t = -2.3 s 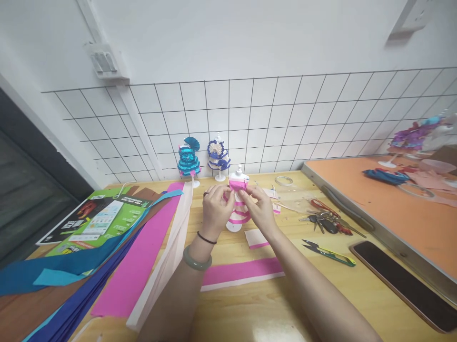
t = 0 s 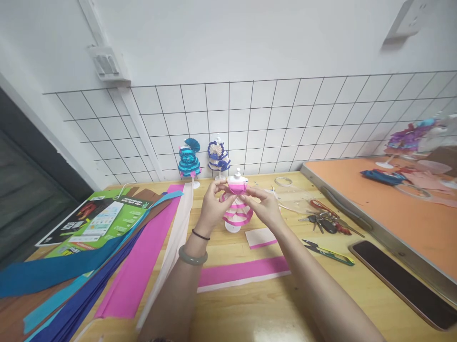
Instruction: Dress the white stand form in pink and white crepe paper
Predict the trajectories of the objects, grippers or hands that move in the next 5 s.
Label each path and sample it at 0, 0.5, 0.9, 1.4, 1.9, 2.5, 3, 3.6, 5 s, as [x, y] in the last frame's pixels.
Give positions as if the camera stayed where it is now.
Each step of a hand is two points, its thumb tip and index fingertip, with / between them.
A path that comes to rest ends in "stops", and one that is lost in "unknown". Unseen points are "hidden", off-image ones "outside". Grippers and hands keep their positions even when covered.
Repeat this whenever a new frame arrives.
left hand: [236, 196]/[227, 182] [237, 196]/[234, 187] [236, 196]/[233, 186] [238, 197]/[236, 187] [238, 197]/[231, 180] [238, 207]/[223, 177] [211, 273]/[209, 259] [175, 262]/[171, 256] [201, 296]/[200, 320]
right hand: [242, 197]/[240, 192] [242, 203]/[241, 200] [242, 209]/[243, 195] [237, 211]/[242, 194] [280, 232]/[280, 213] [322, 262]/[317, 245] [304, 259]/[296, 249] [330, 262]/[323, 255] [247, 185]/[246, 183]

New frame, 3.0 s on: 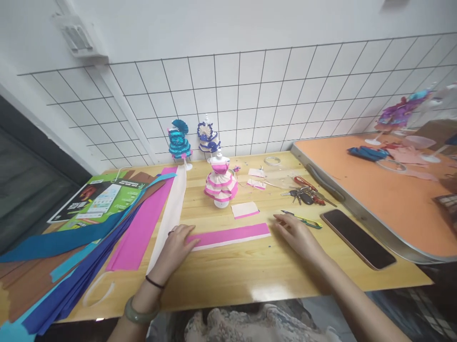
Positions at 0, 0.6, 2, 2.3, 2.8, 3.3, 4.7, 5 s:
roll of white double-sided tape: hidden hidden [228, 161] [271, 158] [270, 213] [265, 214] [256, 198] [261, 183]
left hand: [198, 237]/[197, 228] [169, 231]/[165, 227] [190, 253]/[189, 270] [193, 253]/[192, 267] [221, 236]/[215, 223] [225, 232]/[223, 221] [216, 204]/[215, 207] [218, 189]/[217, 193]
right hand: [277, 224]/[273, 218] [299, 226]/[295, 221] [234, 164]/[233, 163] [281, 157]/[273, 166] [269, 234]/[267, 234] [263, 235]/[259, 236] [252, 213]/[252, 214] [250, 192]/[252, 186]

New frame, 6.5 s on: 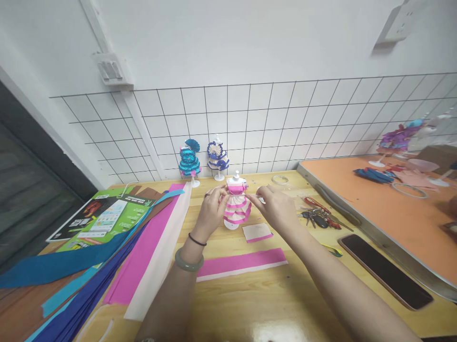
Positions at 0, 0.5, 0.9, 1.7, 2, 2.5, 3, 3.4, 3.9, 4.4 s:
white stand form with pink and white crepe paper dress: [236, 201] [236, 201] [236, 201] [236, 201] [236, 202] [236, 205] [235, 206] [236, 209] [232, 223] [231, 228]
roll of white double-sided tape: [264, 199] [263, 198] hidden hidden hidden hidden hidden hidden [278, 218] [282, 228]
left hand: [228, 197]/[228, 200] [228, 196]/[229, 198] [226, 196]/[227, 197] [225, 195]/[226, 196] [231, 198]/[228, 193] [240, 202]/[232, 192] [239, 202]/[232, 193] [239, 204]/[236, 192] [234, 205]/[237, 195] [235, 206]/[239, 199]
right hand: [249, 195]/[259, 199] [248, 195]/[258, 198] [246, 192]/[254, 194] [242, 189]/[253, 192] [243, 189]/[255, 195] [243, 192]/[255, 196] [243, 192]/[254, 197] [243, 195]/[255, 199] [250, 206]/[257, 210] [251, 213]/[248, 213]

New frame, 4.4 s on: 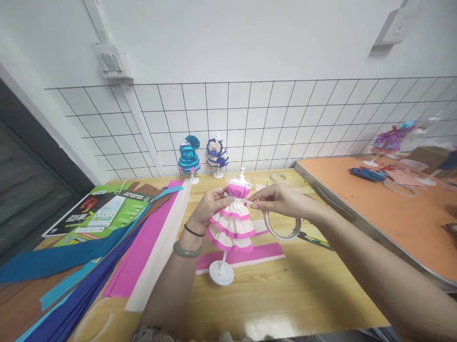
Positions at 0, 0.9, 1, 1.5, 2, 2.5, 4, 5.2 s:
white stand form with pink and white crepe paper dress: [232, 222] [223, 220] [225, 221] [235, 236] [240, 237] [240, 235] [248, 250] [248, 234]
roll of white double-sided tape: [282, 221] [266, 227] [268, 230] [275, 254] [280, 262] [287, 256] stops
left hand: [236, 200]/[240, 194] [231, 200]/[234, 192] [233, 201]/[236, 192] [250, 220]/[256, 213] [255, 221]/[260, 215] [254, 220]/[257, 211] [257, 230]/[258, 199] [252, 213]/[249, 216]
right hand: [252, 207]/[249, 208] [262, 216]/[257, 221] [261, 221]/[256, 221] [260, 240]/[251, 228] [265, 233]/[266, 243] [265, 229]/[270, 241] [264, 238]/[263, 230] [264, 225]/[262, 222]

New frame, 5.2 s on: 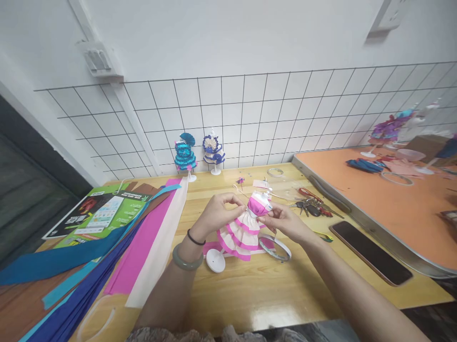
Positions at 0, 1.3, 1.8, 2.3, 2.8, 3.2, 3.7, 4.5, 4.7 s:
left hand: [246, 208]/[244, 211] [253, 217]/[256, 222] [255, 221]/[254, 225] [253, 211]/[248, 211] [253, 216]/[250, 216] [248, 218]/[243, 217] [246, 214]/[241, 212] [253, 220]/[255, 208] [251, 219]/[253, 209]
right hand: [258, 220]/[257, 216] [260, 224]/[262, 219] [263, 226]/[266, 224] [260, 234]/[258, 227] [260, 231]/[261, 227] [258, 234]/[255, 227] [256, 229]/[257, 227] [260, 227]/[259, 228] [260, 228]/[260, 231]

